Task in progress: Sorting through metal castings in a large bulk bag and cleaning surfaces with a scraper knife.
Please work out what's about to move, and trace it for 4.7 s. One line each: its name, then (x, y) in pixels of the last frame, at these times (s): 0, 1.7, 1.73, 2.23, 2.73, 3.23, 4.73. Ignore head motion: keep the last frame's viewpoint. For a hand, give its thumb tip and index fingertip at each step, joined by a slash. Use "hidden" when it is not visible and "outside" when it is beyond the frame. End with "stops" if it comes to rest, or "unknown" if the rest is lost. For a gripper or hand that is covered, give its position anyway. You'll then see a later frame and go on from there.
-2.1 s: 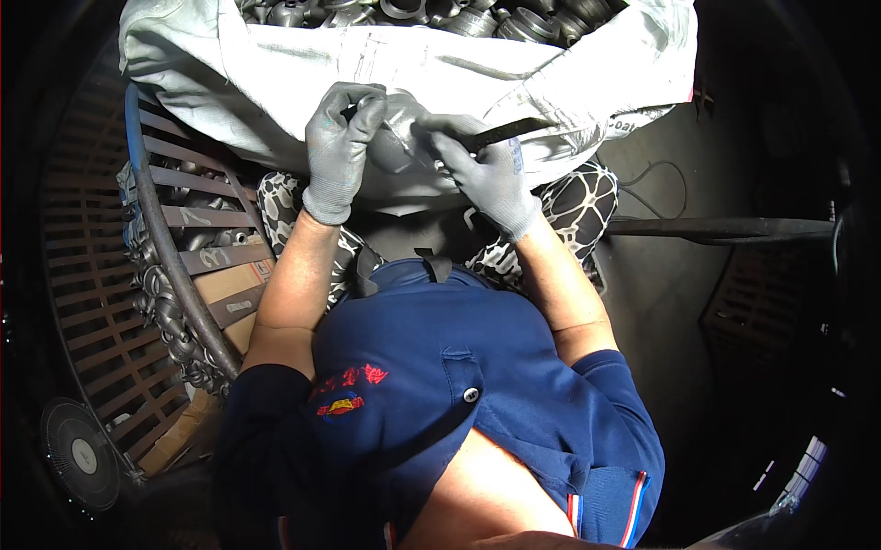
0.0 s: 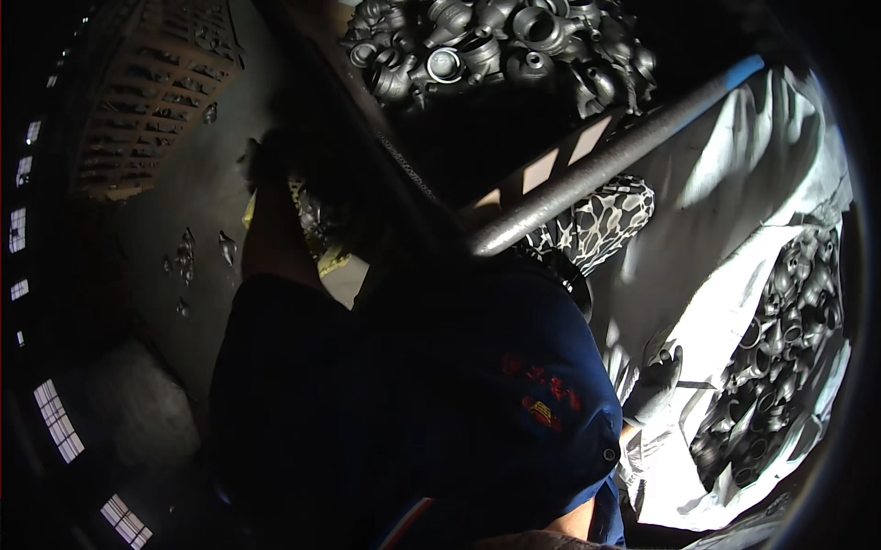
flat steel scraper knife: hidden (651, 371) (652, 374) (679, 430) (661, 415) (653, 411) (660, 435)
grey metal casting with spouts: hidden (751, 355) (749, 352) (721, 404) (698, 390) (681, 357) (687, 356)
left hand: (221, 138)/(225, 148) (746, 353)/(755, 348) (745, 348)/(753, 343) (722, 392)/(730, 392) (699, 387)/(705, 382) (724, 349)/(721, 344) (709, 318)/(712, 321)
right hand: (670, 364)/(675, 347) (651, 363)/(654, 346) (651, 365)/(654, 347) (682, 424)/(690, 398) (659, 394)/(666, 383) (646, 390)/(660, 373) (666, 415)/(672, 396)

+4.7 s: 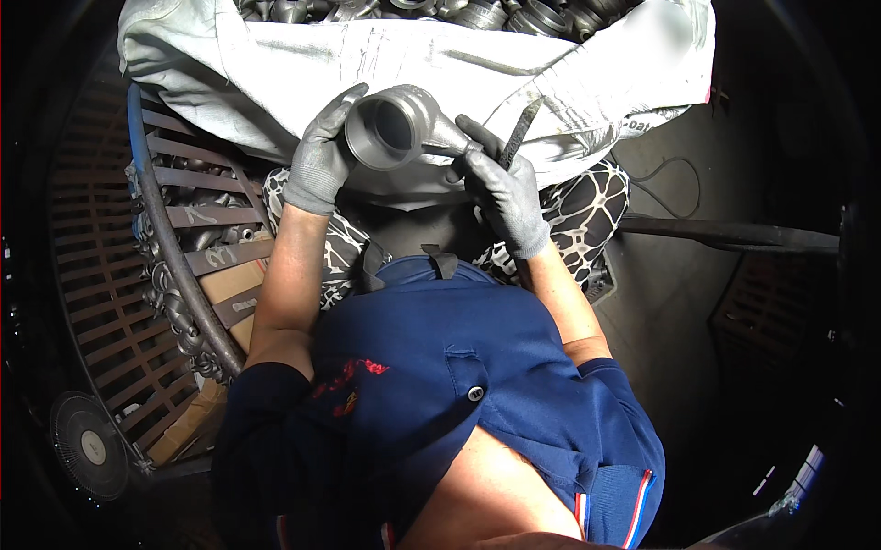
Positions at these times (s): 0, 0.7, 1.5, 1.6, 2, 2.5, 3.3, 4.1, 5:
flat steel scraper knife: (518, 137) (519, 125) (507, 131) (500, 126) (483, 114) (488, 109) (480, 100) (526, 76) (540, 111)
grey metal casting with spouts: (395, 126) (414, 117) (423, 120) (415, 119) (217, 46) hidden hidden hidden hidden
grey metal casting with spouts: hidden hidden hidden hidden hidden hidden outside (426, 69) (432, 116)
left hand: (345, 105)/(360, 87) (351, 98)/(370, 103) (355, 94)/(381, 97) (374, 109)/(373, 91) (168, 41)/(170, 42) (105, 242)/(104, 235) outside (414, 49)/(415, 51) (362, 114)/(373, 95)
right hand: (470, 149)/(460, 127) (495, 129)/(475, 164) (492, 140)/(468, 165) (487, 139)/(467, 164) (455, 151)/(438, 128) (472, 127)/(449, 124) (473, 119)/(445, 121) (501, 93)/(479, 84) (513, 123)/(499, 140)

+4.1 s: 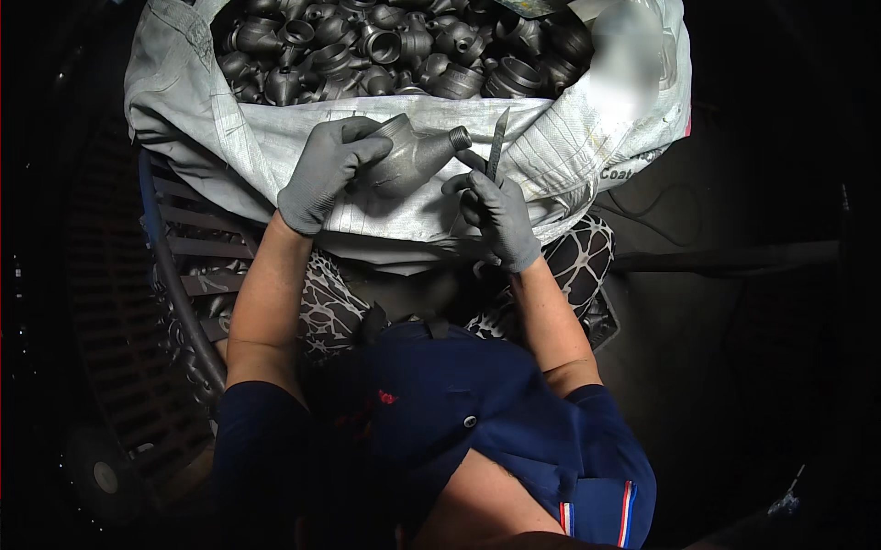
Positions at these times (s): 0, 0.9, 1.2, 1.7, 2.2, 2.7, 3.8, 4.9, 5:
flat steel scraper knife: (496, 148) (510, 185) (497, 188) (509, 187) (491, 199) (497, 196) (485, 200) (457, 205) (453, 205)
grey metal casting with spouts: (399, 157) (410, 200) (416, 200) (407, 204) (384, 214) (412, 200) (393, 222) (131, 280) (146, 301)
left hand: (385, 140)/(389, 138) (347, 202)/(357, 180) (354, 208)/(354, 176) (350, 211)/(351, 168) (339, 218)/(342, 171) (354, 214)/(355, 169) (343, 189)/(353, 180) (129, 278)/(125, 276) (127, 299)/(128, 297)
right hand: (472, 171)/(453, 161) (485, 200)/(474, 216) (483, 206)/(453, 211) (482, 218)/(462, 197) (458, 228)/(449, 200) (481, 211)/(468, 243) (470, 216)/(457, 252) (445, 226)/(427, 236) (438, 227)/(420, 237)

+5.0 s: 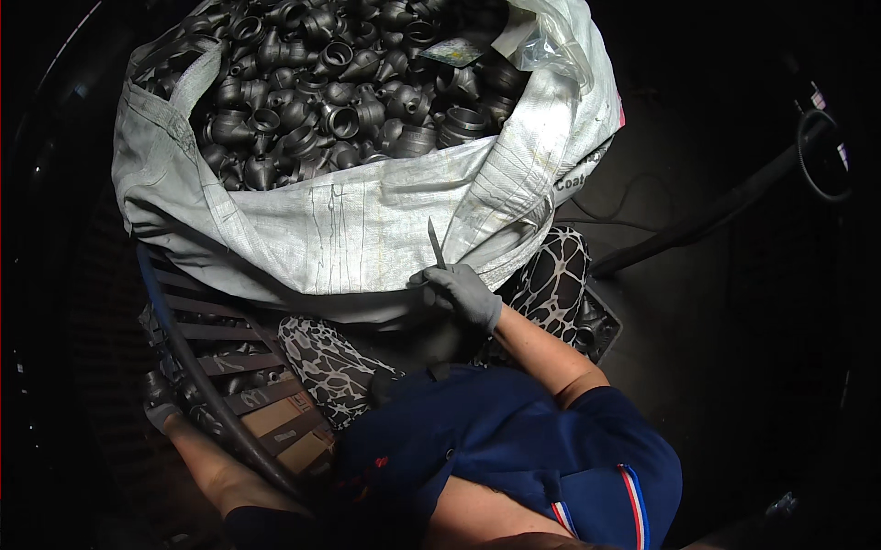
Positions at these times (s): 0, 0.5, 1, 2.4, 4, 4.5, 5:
flat steel scraper knife: (436, 249) (440, 250) (451, 244) (457, 235) (469, 236) (472, 231) (476, 212)
grey metal casting with spouts: (463, 126) (463, 126) (456, 124) (382, 254) (380, 254) (389, 253) (389, 257)
left hand: (138, 387)/(138, 385) (365, 124)/(364, 108) (457, 124)/(451, 117) (333, 244)/(336, 217) (328, 247)/(343, 239) (333, 245)/(346, 243) (355, 258)/(355, 229)
right hand: (428, 271)/(413, 285) (432, 272)/(417, 283) (443, 263)/(425, 275) (439, 266)/(428, 272) (436, 263)/(429, 247) (453, 255)/(433, 252) (467, 228)/(452, 240)

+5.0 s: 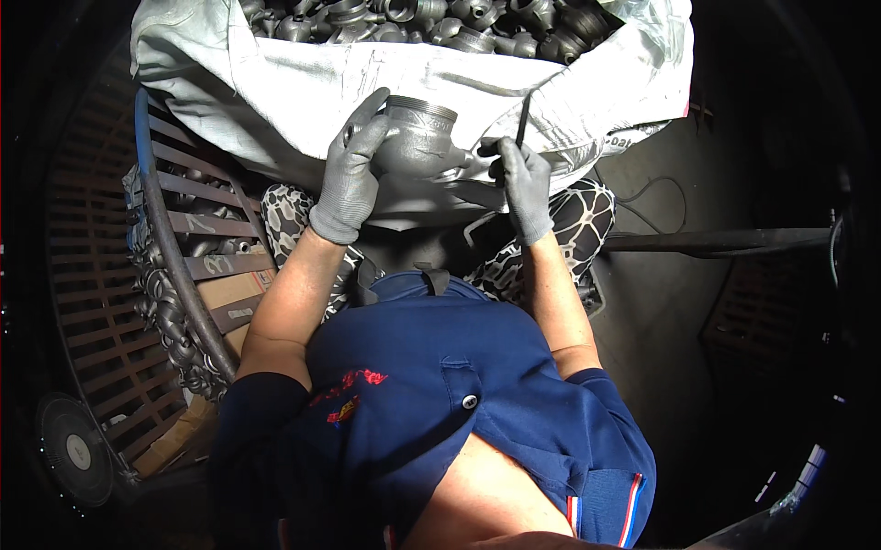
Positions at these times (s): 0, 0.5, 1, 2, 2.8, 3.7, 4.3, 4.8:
flat steel scraper knife: (522, 125) (508, 121) (546, 139) (606, 283) (637, 159) (543, 128) (549, 123) (532, 133)
grey metal casting with spouts: (416, 137) (411, 141) (419, 144) (577, 279) hidden hidden hidden hidden
grey metal casting with spouts: (471, 43) (471, 43) (471, 43) (471, 43) (471, 43) (481, 17) (440, 131) (424, 133)
left hand: (379, 125)/(386, 98) (406, 132)/(386, 99) (367, 125)/(389, 118) (417, 124)/(428, 118) (449, 31)/(458, 34) (459, 6)/(459, 5) (357, 110)/(369, 94) (362, 131)/(374, 121)
right hand: (508, 137)/(485, 145) (438, 123)/(425, 104) (514, 155)/(496, 124) (594, 275)/(590, 280) (618, 166)/(584, 161) (524, 141)/(503, 139) (511, 132)/(496, 136) (505, 147)/(484, 129)

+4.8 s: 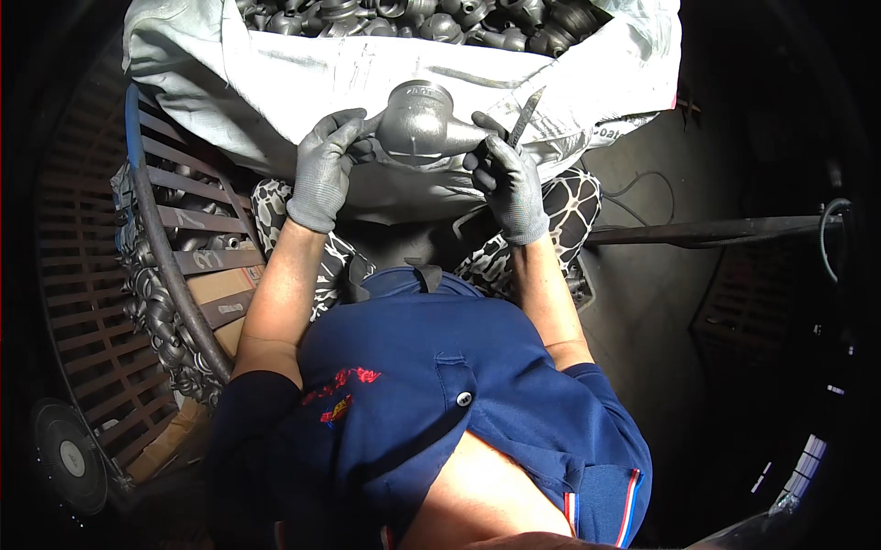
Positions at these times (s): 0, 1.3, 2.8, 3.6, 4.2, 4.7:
flat steel scraper knife: (522, 122) (503, 128) (523, 106) (500, 148) (589, 196) (592, 286)
grey metal casting with spouts: (417, 121) (412, 143) (362, 139) (363, 140) (522, 143) (570, 262)
left hand: (355, 121)/(366, 112) (352, 121)/(367, 116) (345, 116)/(392, 103) (370, 128)/(396, 120) (451, 117)/(464, 102) (421, 138)/(432, 138)
right hand: (496, 135)/(475, 120) (486, 141)/(479, 180) (496, 109)/(438, 142) (432, 145)/(421, 127) (566, 207)/(535, 205) (574, 278)/(567, 282)

